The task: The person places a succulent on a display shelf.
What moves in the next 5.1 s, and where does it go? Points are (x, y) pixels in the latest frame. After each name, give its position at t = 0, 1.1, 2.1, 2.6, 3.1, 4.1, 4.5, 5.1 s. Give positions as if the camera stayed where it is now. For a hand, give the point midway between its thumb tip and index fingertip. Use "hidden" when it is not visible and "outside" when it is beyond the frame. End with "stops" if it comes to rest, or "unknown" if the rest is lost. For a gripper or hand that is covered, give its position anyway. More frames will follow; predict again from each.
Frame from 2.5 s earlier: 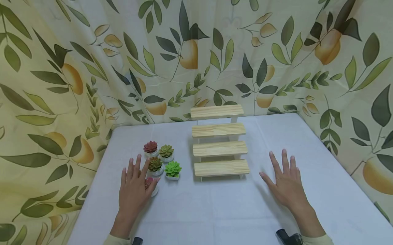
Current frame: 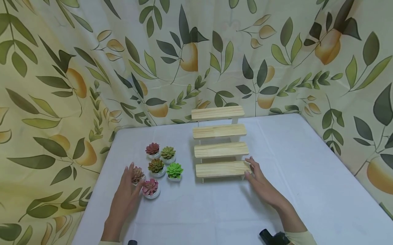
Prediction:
peach succulent in angular white pot: (138, 177) (136, 177) (136, 177) (136, 174) (133, 167) (153, 149) (159, 141) (169, 131)
left hand: (145, 170) (143, 172) (141, 174) (141, 171) (139, 163) (160, 150) (166, 142) (177, 132)
right hand: (252, 163) (255, 156) (248, 144) stops

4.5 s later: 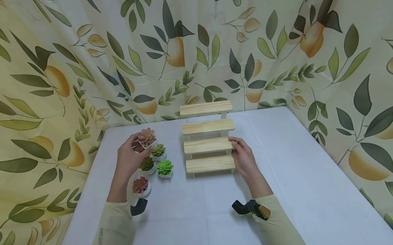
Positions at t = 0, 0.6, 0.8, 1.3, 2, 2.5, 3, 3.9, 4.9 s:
peach succulent in angular white pot: (147, 139) (157, 128) (162, 124) (175, 113) (183, 104) (189, 101) (191, 99) (195, 99) (195, 101)
left hand: (155, 140) (165, 130) (169, 125) (183, 115) (191, 105) (196, 102) (199, 100) (203, 100) (203, 102)

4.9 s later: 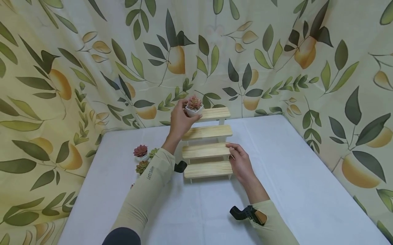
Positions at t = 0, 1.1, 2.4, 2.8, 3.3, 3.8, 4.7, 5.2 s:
pink succulent in round white pot: hidden hidden (138, 188) (137, 190) (137, 189) (143, 180) (153, 168) (161, 162)
left hand: (202, 108) (178, 131) (154, 185) (149, 189) (148, 189) (154, 179) (163, 169) (171, 162)

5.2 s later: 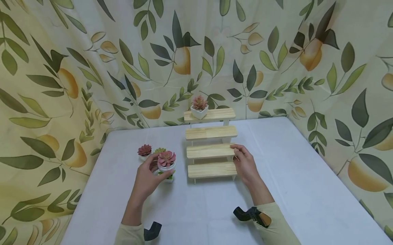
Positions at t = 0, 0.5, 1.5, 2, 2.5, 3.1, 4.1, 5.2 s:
pink succulent in round white pot: (166, 161) (176, 161) (185, 154) (190, 150) (192, 141) (200, 138) (209, 128) (221, 114)
left hand: (176, 161) (185, 162) (195, 155) (199, 151) (200, 143) (208, 139) (217, 129) (227, 115)

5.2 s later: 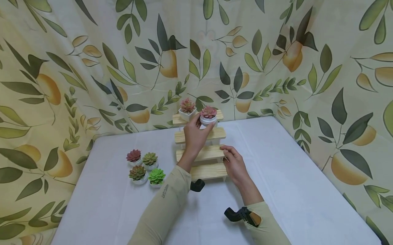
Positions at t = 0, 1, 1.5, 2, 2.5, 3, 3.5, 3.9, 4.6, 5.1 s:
left hand: (215, 117) (218, 112) (218, 110) (218, 110) (216, 111) (213, 119) (204, 131) (201, 140) (178, 155) (153, 161)

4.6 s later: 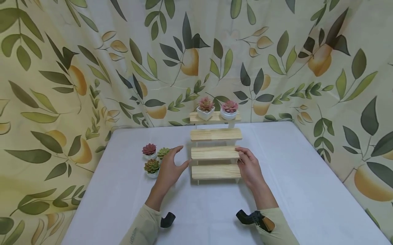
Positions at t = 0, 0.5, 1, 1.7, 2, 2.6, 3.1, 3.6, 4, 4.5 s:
olive-brown succulent in white pot: (152, 168) (152, 168) (153, 167) (151, 168) (152, 168) (151, 162) (160, 152) (175, 146) (189, 139) (195, 132)
left hand: (194, 153) (168, 157) (161, 162) (161, 166) (161, 167) (160, 161) (169, 151) (184, 145) (198, 139) (203, 132)

